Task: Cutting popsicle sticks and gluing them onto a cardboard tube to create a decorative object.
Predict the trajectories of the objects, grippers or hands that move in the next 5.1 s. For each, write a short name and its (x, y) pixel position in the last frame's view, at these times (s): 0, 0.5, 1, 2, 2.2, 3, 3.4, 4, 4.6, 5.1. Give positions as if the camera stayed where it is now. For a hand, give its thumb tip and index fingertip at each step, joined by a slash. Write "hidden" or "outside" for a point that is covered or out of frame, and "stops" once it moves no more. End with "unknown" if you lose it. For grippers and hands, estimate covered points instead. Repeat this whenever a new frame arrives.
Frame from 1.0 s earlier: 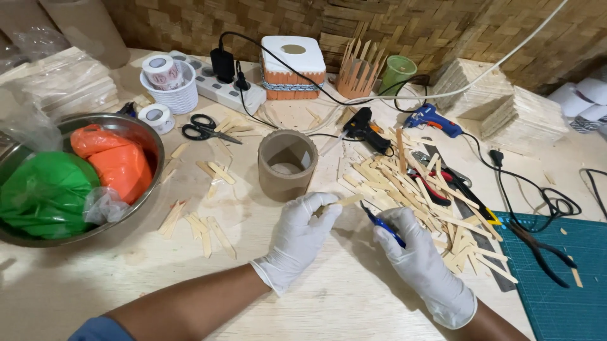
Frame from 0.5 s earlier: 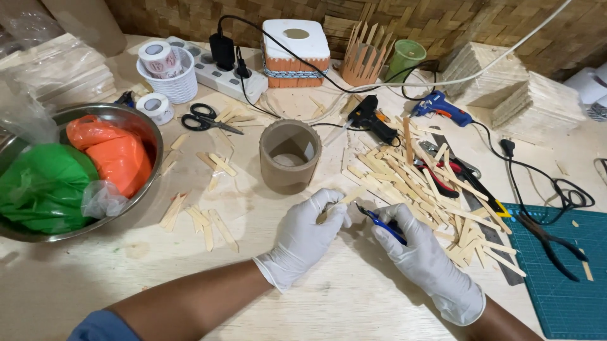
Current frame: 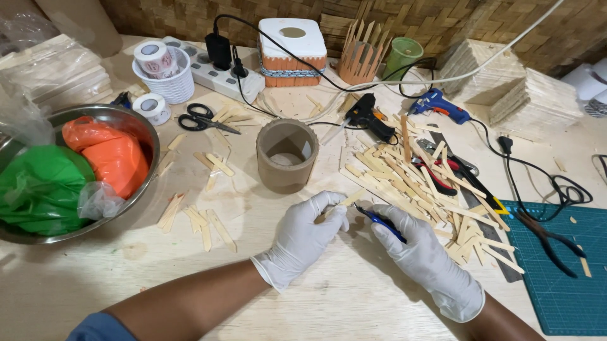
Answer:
left hand: (341, 209)/(348, 207) (342, 209)/(349, 211) (343, 209)/(350, 213) (346, 217)/(353, 220) (348, 218)/(353, 224) (344, 216)/(352, 218) stops
right hand: (375, 226)/(369, 207) (373, 227)/(369, 208) (372, 226)/(368, 210) (372, 232)/(376, 226) (369, 230)/(379, 230) (368, 231)/(383, 217) (361, 227)/(377, 220) (369, 232)/(381, 225) (367, 228)/(369, 212) (371, 231)/(370, 211)

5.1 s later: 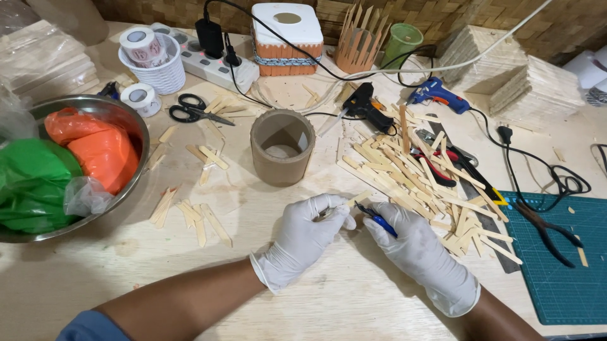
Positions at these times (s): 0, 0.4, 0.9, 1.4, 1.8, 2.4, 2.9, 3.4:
blue-handled cutting pliers: (377, 219) (377, 219) (379, 221) (386, 208) (383, 211) (381, 220) stops
right hand: (370, 224)/(369, 203) (367, 223)/(369, 211) (370, 224)/(377, 222) (369, 213)/(374, 199) (373, 218)/(383, 208) (374, 225)/(381, 219) stops

